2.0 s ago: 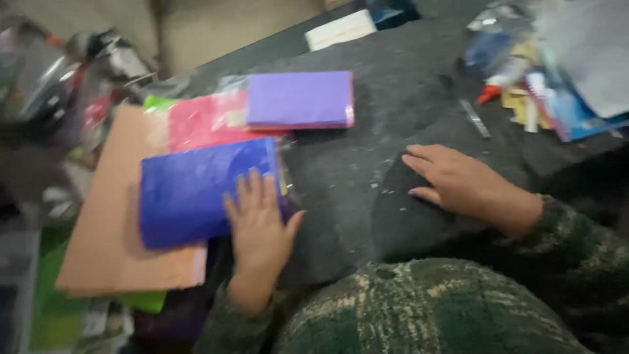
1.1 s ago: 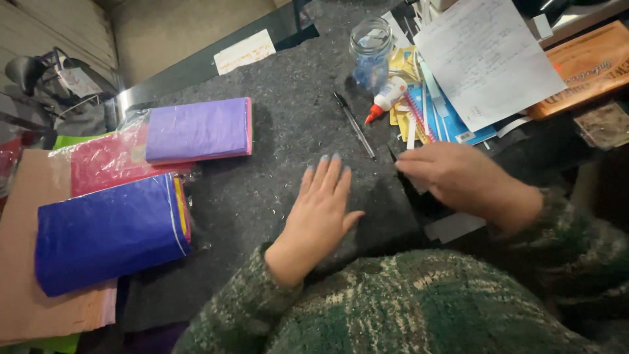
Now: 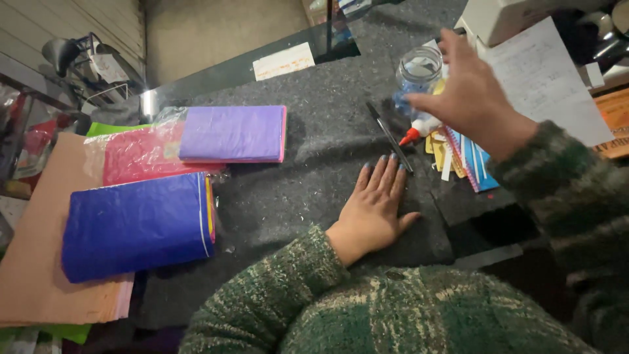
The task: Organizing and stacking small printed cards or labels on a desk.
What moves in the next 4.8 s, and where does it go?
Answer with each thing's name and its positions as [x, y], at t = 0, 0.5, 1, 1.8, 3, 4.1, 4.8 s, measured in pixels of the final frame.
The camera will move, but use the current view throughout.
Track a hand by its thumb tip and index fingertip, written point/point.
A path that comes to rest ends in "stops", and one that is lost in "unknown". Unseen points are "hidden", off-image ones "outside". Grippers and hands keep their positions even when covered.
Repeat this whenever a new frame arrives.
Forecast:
clear glass jar with blue contents: [417, 81] [438, 23] [418, 11] [439, 78] stops
dark gray felt cloth: [314, 177] [314, 177] [314, 177] [314, 177] [325, 181] [314, 203] [313, 198]
left hand: [416, 218]/[400, 167] [417, 218]/[400, 167] [419, 218]/[400, 166] [420, 218]/[401, 167] [425, 209]/[404, 160] [429, 236]/[409, 184] [436, 253]/[432, 244]
right hand: [413, 94]/[444, 36] [434, 24]/outside [420, 23]/outside [346, 65]/[345, 40] [343, 62]/[347, 59] [505, 154]/[507, 123] [466, 259]/[458, 244]

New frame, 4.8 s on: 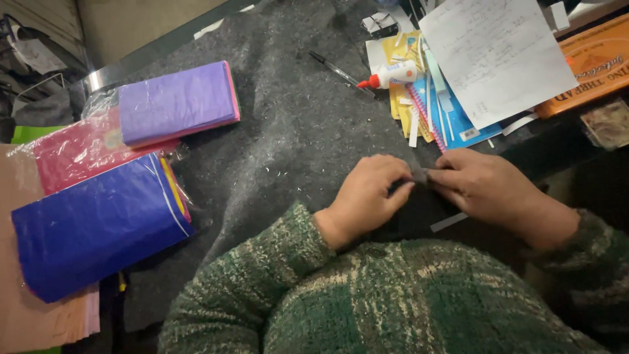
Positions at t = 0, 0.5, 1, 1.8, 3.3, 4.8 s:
white glue bottle with red cap: [394, 75] [394, 75] [394, 75] [385, 77] [354, 41] [354, 41]
white handwritten sheet of paper: [496, 57] [496, 57] [496, 57] [496, 57] [502, 61] [627, 60]
left hand: [408, 187]/[404, 178] [419, 219]/[427, 185] [416, 221]/[425, 189] [413, 220]/[428, 188] [414, 215]/[427, 186] [414, 215]/[424, 187]
right hand: [438, 189]/[429, 176] [431, 150]/[428, 135] [428, 127]/[431, 111] [394, 80]/[386, 68] [539, 65]/[565, 51] outside

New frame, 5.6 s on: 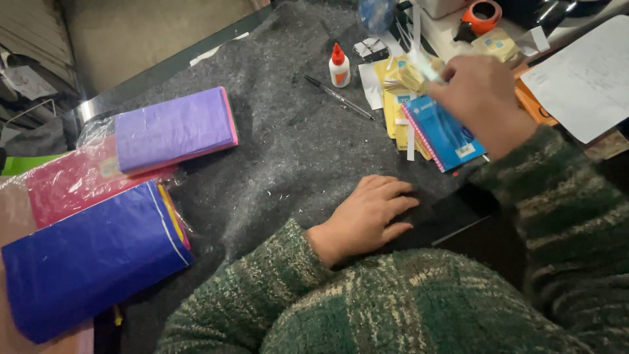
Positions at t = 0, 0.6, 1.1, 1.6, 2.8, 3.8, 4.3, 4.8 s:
small pale green packet: [426, 66] [555, 30] hidden hidden hidden hidden hidden hidden
stack of small yellow printed cards: [403, 73] [403, 73] [403, 73] [412, 71] [415, 76] [352, 146] [345, 183] [339, 179]
left hand: [406, 230]/[414, 204] [406, 231]/[415, 205] [407, 230]/[416, 205] [406, 231]/[414, 205] [404, 231]/[414, 206] [349, 151]/[376, 140] [323, 140]/[363, 142] [323, 168]/[353, 157]
right hand: [432, 86]/[448, 78] [534, 41]/[540, 31] [561, 29]/[559, 25] [410, 93]/[426, 64] [431, 62]/[434, 55] [388, 132]/[377, 121] [346, 191]/[336, 142] [345, 192]/[320, 155]

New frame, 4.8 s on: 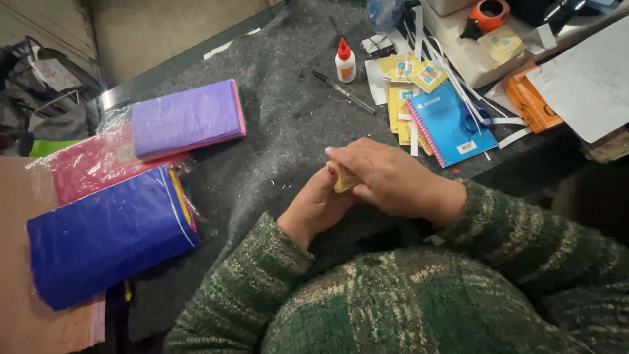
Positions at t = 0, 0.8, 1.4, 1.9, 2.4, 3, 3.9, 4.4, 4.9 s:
yellow cards with blue and orange logo: [428, 76] [432, 78] [449, 74] [378, 137] [379, 140] [361, 157] stops
left hand: [329, 167]/[360, 157] [336, 159]/[360, 162] [340, 156]/[373, 154] [355, 169]/[370, 145] [356, 167]/[360, 156] [350, 168]/[356, 148] stops
right hand: [351, 191]/[327, 154] [430, 79]/[440, 65] [450, 76]/[450, 74] [400, 149]/[392, 140] [400, 148]/[400, 126] [374, 166]/[363, 145] [412, 86]/[404, 57] [419, 78]/[412, 55] [419, 71]/[390, 59]

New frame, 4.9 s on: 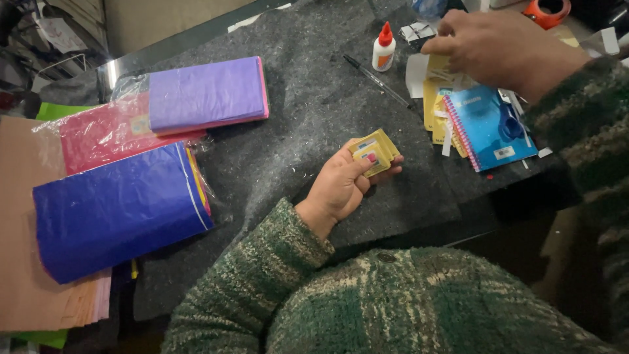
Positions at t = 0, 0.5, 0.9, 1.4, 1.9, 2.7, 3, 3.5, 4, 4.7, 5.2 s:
stack of small yellow printed cards: [371, 156] [371, 157] [371, 159] [364, 148] [368, 144] [384, 135] [385, 136] [379, 136] [377, 139] [371, 138] [371, 137]
bunch of larger yellow printed cards: [444, 65] [445, 68] [459, 48] [423, 93] [385, 134] [398, 128] [397, 129] [394, 128] [386, 131] stops
left hand: [372, 154]/[381, 139] [372, 154]/[381, 140] [372, 156]/[379, 143] [366, 151]/[373, 137] [372, 150]/[377, 141] [372, 143]/[365, 123] [371, 154]/[372, 112] [366, 147]/[371, 118] [367, 154]/[362, 111] [362, 149]/[363, 125] [363, 147]/[358, 118]
right hand: [454, 58]/[425, 43] [465, 59]/[422, 51] [460, 57]/[456, 48] [427, 92]/[422, 78] [396, 136]/[387, 129] [400, 142]/[395, 128] [402, 147]/[395, 128] [403, 148]/[395, 129] [399, 149]/[387, 132] [428, 114]/[425, 97] [466, 122]/[468, 83]

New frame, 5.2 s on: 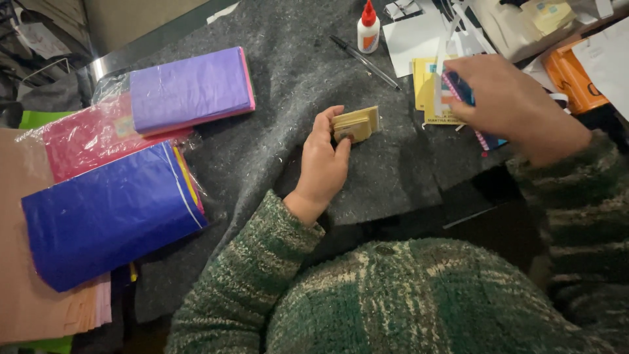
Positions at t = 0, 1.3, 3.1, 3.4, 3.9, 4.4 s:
stack of small yellow printed cards: [354, 126] [339, 129] stops
blue notebook with pink spiral: [477, 103] [498, 73] outside [625, 54] stops
yellow printed card: hidden [476, 98] [476, 98] [476, 98] [470, 98] [472, 85]
left hand: [347, 137]/[339, 107] [335, 134]/[309, 101] [338, 135]/[314, 102] stops
right hand: [452, 103]/[452, 61] [462, 127]/[497, 107] outside/[628, 77] outside/[613, 81] [452, 113]/[478, 98] [475, 102]/[492, 100]

